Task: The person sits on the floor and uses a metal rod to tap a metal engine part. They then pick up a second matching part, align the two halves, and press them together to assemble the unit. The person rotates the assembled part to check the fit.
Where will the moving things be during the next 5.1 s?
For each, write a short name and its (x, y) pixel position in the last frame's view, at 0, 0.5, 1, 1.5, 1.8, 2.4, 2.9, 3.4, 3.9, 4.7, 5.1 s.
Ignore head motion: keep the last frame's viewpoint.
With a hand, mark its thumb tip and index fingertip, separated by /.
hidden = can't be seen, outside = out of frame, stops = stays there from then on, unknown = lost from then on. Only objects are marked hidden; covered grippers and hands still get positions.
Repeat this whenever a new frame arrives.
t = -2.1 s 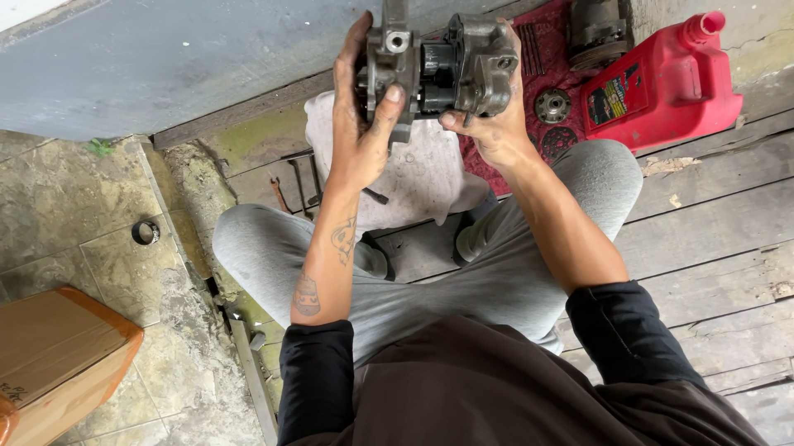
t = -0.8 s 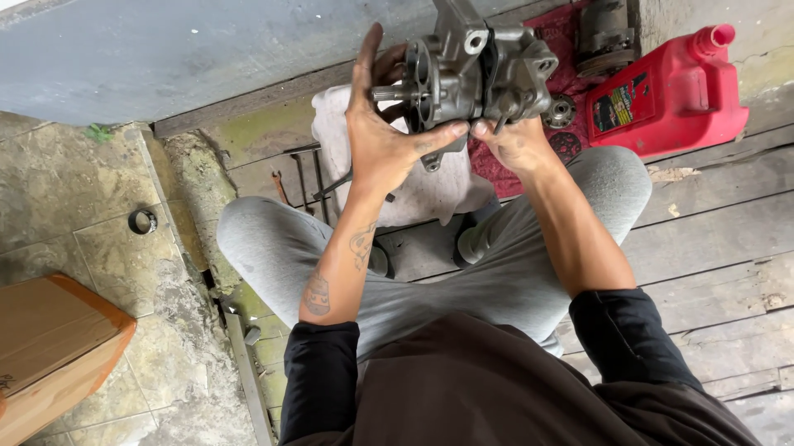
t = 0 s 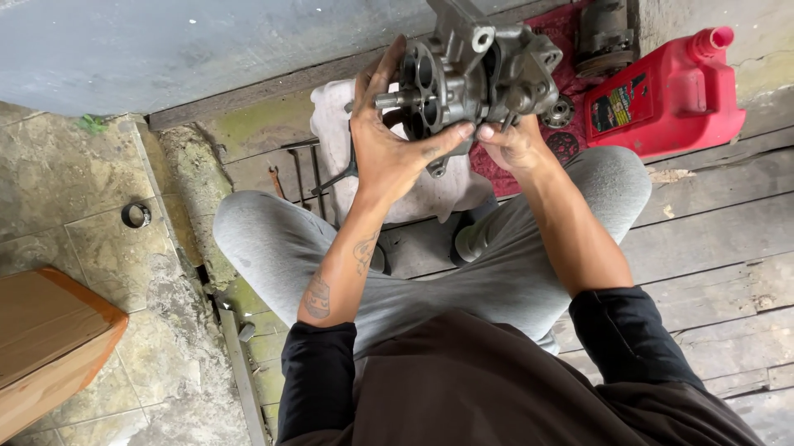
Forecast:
metal cylinder block with round bores: (445, 84) (451, 100) (426, 118) (422, 107) (367, 104) (365, 115) (392, 125) (389, 127) (391, 126) (371, 111) (362, 101)
metal housing with pistons and shaft: (520, 77) (526, 96) (489, 121) (500, 101) (521, 76) (532, 52) (524, 41) (461, 62) (493, 48) (533, 49) (524, 55)
left hand: (467, 135)/(402, 41) (464, 161)/(416, 52) (440, 174)/(414, 67) (441, 159)/(402, 59) (396, 140)/(344, 47) (332, 80)/(362, 75) (355, 92)/(414, 136) (346, 95)/(401, 133) (403, 175)/(378, 108) (391, 166)/(352, 88) (381, 163)/(350, 65)
right hand: (479, 135)/(479, 82) (471, 149)/(487, 64) (456, 171)/(494, 58) (468, 152)/(487, 71) (497, 130)/(510, 67) (512, 108)/(508, 65) (511, 87)/(498, 49) (455, 96)/(458, 65) (485, 92)/(456, 62) (508, 106)/(499, 66) (497, 113)/(501, 79)

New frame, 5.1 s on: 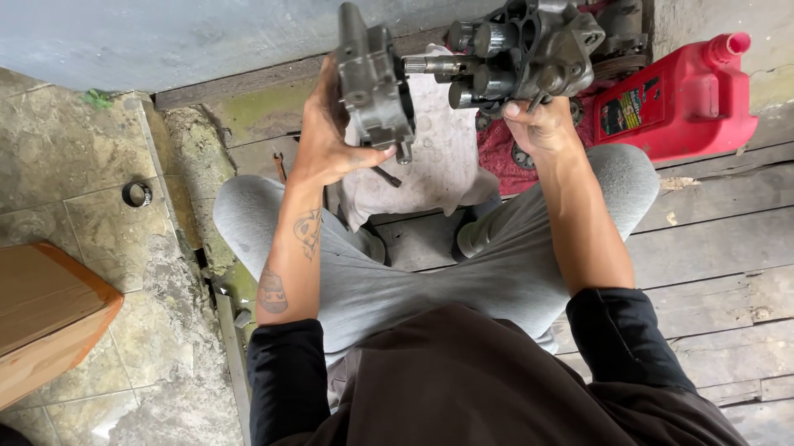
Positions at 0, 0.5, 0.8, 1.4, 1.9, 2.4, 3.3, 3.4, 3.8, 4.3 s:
metal cylinder block with round bores: (375, 89) (409, 78) (416, 75) (422, 72) (403, 81) (371, 83) (415, 82) (415, 81) (417, 88) (424, 99)
metal housing with pistons and shaft: (538, 55) (528, 58) (519, 59) (519, 61) (509, 72) (502, 75) (505, 82) (508, 82) (510, 87) (523, 80)
left hand: (390, 154)/(365, 53) (420, 145)/(394, 35) (421, 143)/(398, 33) (429, 141)/(409, 36) (403, 145)/(395, 45) (376, 145)/(369, 62) (427, 147)/(392, 31) (424, 147)/(391, 27) (428, 147)/(390, 32) (454, 159)/(392, 44)
right hand: (508, 111)/(514, 77) (499, 115)/(517, 62) (485, 118)/(546, 12) (480, 116)/(542, 3) (474, 127)/(546, 9) (473, 131)/(538, 14) (474, 135)/(518, 22) (472, 135)/(521, 22) (475, 138)/(522, 28) (497, 139)/(503, 62)

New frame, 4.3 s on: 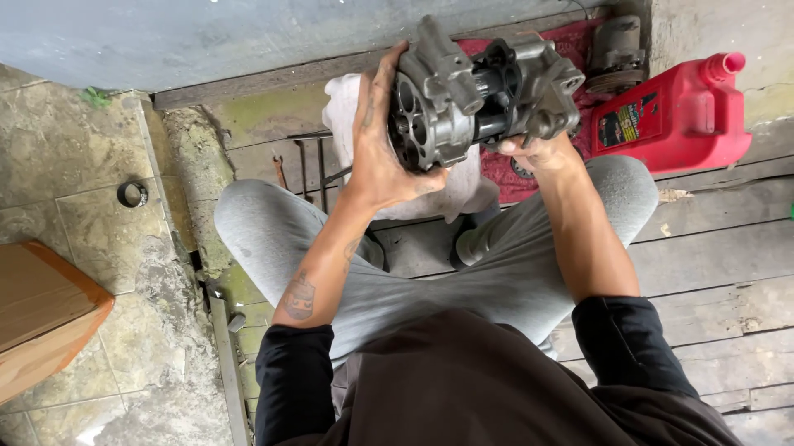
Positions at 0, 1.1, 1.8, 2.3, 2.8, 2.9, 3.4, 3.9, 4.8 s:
metal cylinder block with round bores: (432, 107) (456, 104) (446, 99) (450, 101) (448, 102) (445, 102) (444, 114) stops
metal housing with pistons and shaft: (528, 89) (536, 84) (514, 83) (517, 85) (511, 89) (508, 88) (509, 105) (512, 97) (505, 103)
left hand: (459, 166)/(401, 51) (463, 167)/(429, 47) (459, 176)/(421, 56) (466, 172)/(420, 62) (463, 173)/(418, 60) (464, 172)/(415, 61) (449, 165)/(422, 78) (446, 161)/(419, 71) (440, 150)/(420, 71)
right hand: (502, 146)/(508, 71) (502, 141)/(500, 98) (489, 139)/(510, 62) (495, 140)/(498, 87) (490, 142)/(496, 87) (487, 141)/(494, 92) (486, 166)/(478, 91) (485, 156)/(483, 105) (481, 157)/(468, 116)

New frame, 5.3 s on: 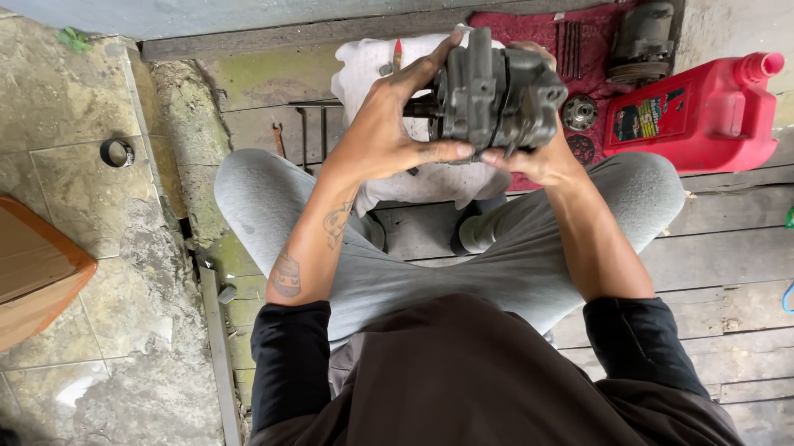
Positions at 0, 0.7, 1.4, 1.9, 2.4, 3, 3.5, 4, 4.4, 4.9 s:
metal cylinder block with round bores: (469, 97) (460, 102) (463, 87) (450, 88) (475, 80) (500, 65) (509, 58) stops
metal housing with pistons and shaft: (528, 102) (526, 83) (513, 75) (508, 69) (506, 46) (447, 82) (456, 81) (456, 83) (450, 87) (455, 92)
left hand: (472, 159)/(459, 39) (423, 100)/(430, 52) (451, 116)/(430, 55) (460, 134)/(446, 69) (482, 127)/(424, 47) (468, 139)/(423, 41) (478, 158)/(427, 44) (479, 152)/(429, 42) (477, 151)/(428, 42) (510, 171)/(435, 42)
right hand: (486, 159)/(515, 52) (510, 121)/(474, 97) (504, 88)/(467, 83) (504, 98)/(487, 63) (530, 75)/(492, 61) (535, 60)/(489, 47) (551, 105)/(512, 89) (558, 119)/(516, 102) stops

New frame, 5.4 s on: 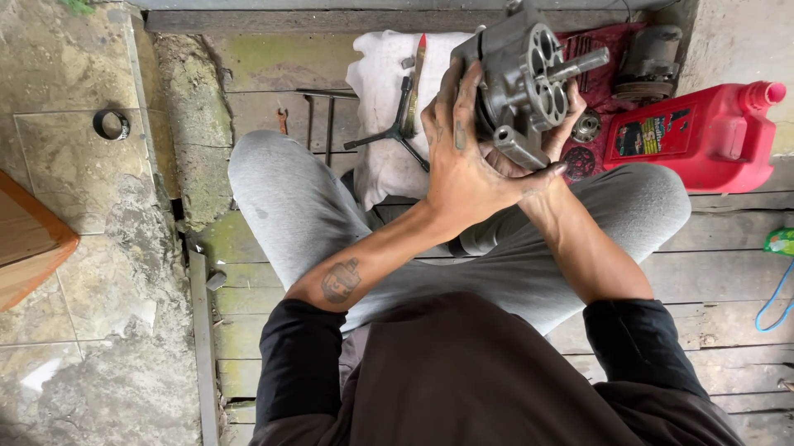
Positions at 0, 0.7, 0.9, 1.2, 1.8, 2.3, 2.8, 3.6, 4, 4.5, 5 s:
metal cylinder block with round bores: (524, 77) (521, 90) (519, 84) (494, 87) (513, 120) (509, 131) (512, 123) (523, 131) (506, 97) (510, 42) (520, 57)
metal housing with pistons and shaft: (469, 82) (467, 118) (472, 130) (455, 126) (460, 123) (464, 131) (466, 123) (471, 131) (454, 112) (450, 105) (461, 130)
left hand: (557, 166)/(477, 73) (471, 107)/(479, 61) (444, 101)/(486, 66) (435, 92)/(481, 79) (461, 110)/(471, 60) (463, 125)/(474, 70) (462, 119)/(472, 62) (474, 137)/(487, 66) (441, 106)/(446, 49) (422, 106)/(391, 23) (451, 145)/(457, 145)
right hand: (571, 142)/(524, 121) (585, 75)/(515, 55) (588, 75)/(516, 54) (567, 90)/(511, 86) (494, 216)/(575, 68) (490, 217)/(524, 115) (503, 209)/(530, 98) (490, 220)/(542, 96) (486, 197)/(523, 49) (530, 152)/outside (544, 175)/outside

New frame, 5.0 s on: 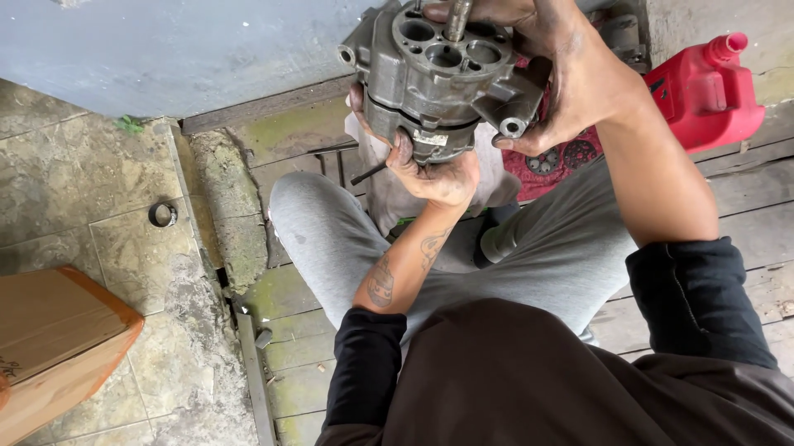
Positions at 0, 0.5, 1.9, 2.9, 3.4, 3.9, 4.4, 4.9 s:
metal cylinder block with round bores: (443, 62) (437, 73) (461, 70) (477, 73) (485, 65) (471, 64) stops
metal housing with pistons and shaft: (422, 131) (413, 140) (433, 141) (427, 109) (436, 101) (428, 100) stops
left hand: (419, 147)/(419, 143) (384, 146)/(360, 90) (402, 135)/(380, 84) (417, 118)/(402, 60) (441, 95)/(414, 42) (431, 104)/(444, 70) (432, 104)/(433, 73) (433, 105)/(431, 70)
right hand: (503, 151)/outside (495, 166)/outside (473, 150)/(513, 31) (477, 125)/(490, 29) (485, 96)/(493, 33) (468, 107)/(477, 39) (470, 107)/(478, 29) (472, 107)/(482, 19)

